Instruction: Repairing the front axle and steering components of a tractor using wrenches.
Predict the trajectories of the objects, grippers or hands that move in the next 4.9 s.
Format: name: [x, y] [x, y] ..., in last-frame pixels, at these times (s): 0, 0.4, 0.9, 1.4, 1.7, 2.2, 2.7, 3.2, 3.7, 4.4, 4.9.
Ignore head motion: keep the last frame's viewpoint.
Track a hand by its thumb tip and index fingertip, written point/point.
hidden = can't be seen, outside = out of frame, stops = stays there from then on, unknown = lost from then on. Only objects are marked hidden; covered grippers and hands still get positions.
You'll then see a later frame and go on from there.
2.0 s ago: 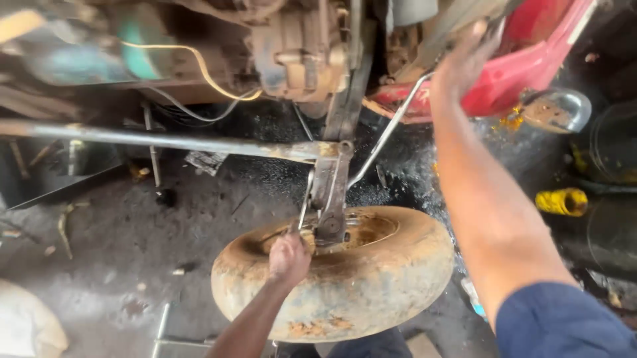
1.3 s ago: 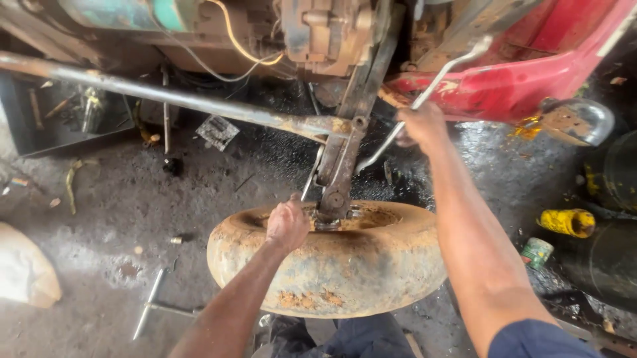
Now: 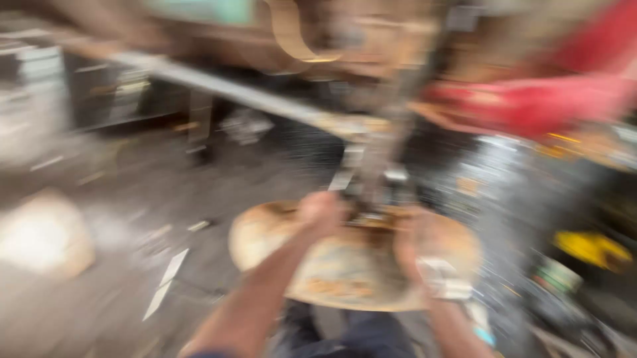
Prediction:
long offset ring wrench: [423, 244] [402, 240] [402, 236] [410, 218] [464, 174] [451, 110] [451, 116] [456, 176] [428, 211] [442, 203] [436, 198]
shorter steel combination wrench: [340, 181] [343, 184] [343, 185] [330, 190] [328, 195] [327, 193] [334, 185] [332, 186] [336, 180] [350, 183] [347, 182]
left hand: [338, 204]/[332, 206] [333, 212]/[327, 195] [336, 201]/[332, 205] [320, 222]/[320, 210] [317, 226]/[314, 210] [322, 221]/[317, 220] [323, 207]/[316, 201] [320, 213]/[315, 204] [326, 204]/[321, 190] [342, 204]/[337, 199] [339, 202]/[334, 205]
right hand: [413, 210]/[411, 205] [395, 221]/[397, 216] [394, 265]/[405, 245] [419, 262]/[418, 246] [515, 156]/[532, 144] [536, 45]/[575, 44] [433, 122]/[436, 125] [442, 166]/[435, 171] [416, 196]/[411, 197] [432, 195]/[434, 188] [495, 207]/[495, 200]

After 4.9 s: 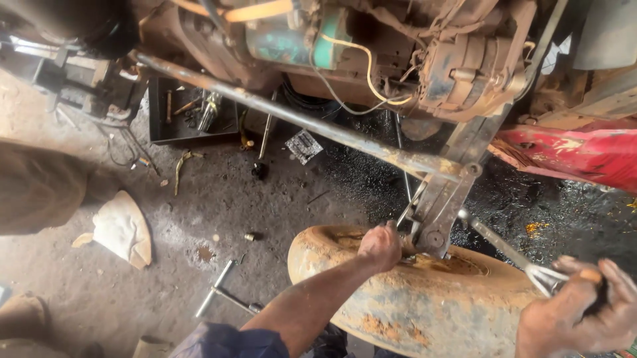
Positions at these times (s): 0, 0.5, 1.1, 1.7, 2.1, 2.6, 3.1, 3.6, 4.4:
long offset ring wrench: [513, 254] [553, 202] [586, 219] [561, 160] [550, 160] [530, 152] [532, 159] [529, 164] [529, 164]
shorter steel combination wrench: [404, 215] [399, 222] [389, 211] [387, 221] [387, 216] [388, 220] [400, 214] [389, 218] [386, 220]
left hand: [394, 235]/[388, 236] [388, 257]/[385, 245] [381, 233]/[372, 234] [371, 258]/[365, 244] [372, 253]/[365, 233] [374, 257]/[369, 236] [399, 237]/[388, 232] [382, 237]/[372, 231] [373, 241]/[370, 237]
right hand: [592, 279]/[591, 271] outside outside outside outside outside [500, 178]/[509, 179] [468, 267]/[470, 256] [487, 307]/[487, 281]

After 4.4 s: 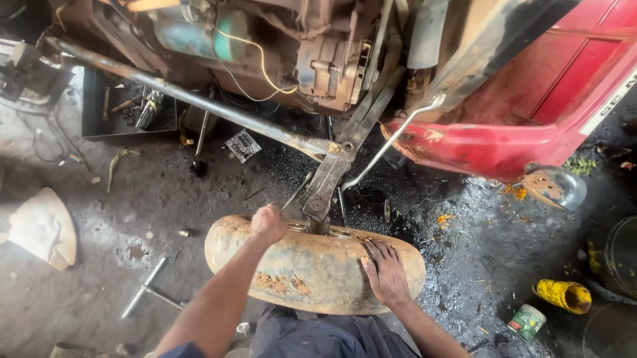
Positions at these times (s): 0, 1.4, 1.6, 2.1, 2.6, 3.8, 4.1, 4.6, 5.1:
long offset ring wrench: [392, 139] [392, 139] [392, 139] [392, 139] [380, 135] [407, 238] [386, 260] [392, 262] [402, 252]
shorter steel combination wrench: [292, 199] [189, 283] [165, 292] [156, 282] hidden [176, 164] [259, 132] [294, 125] [299, 131]
left hand: [279, 218]/[278, 215] [168, 316]/[170, 303] [146, 322]/[149, 310] [136, 314]/[139, 303] unknown
right hand: [362, 261]/[367, 241] [365, 296]/[387, 273] [376, 276]/[402, 266] [386, 219]/[406, 213] [381, 121]/[382, 121] [360, 216]/[360, 215] [381, 254]/[381, 249] [377, 257]/[377, 251] [390, 248]/[388, 249]

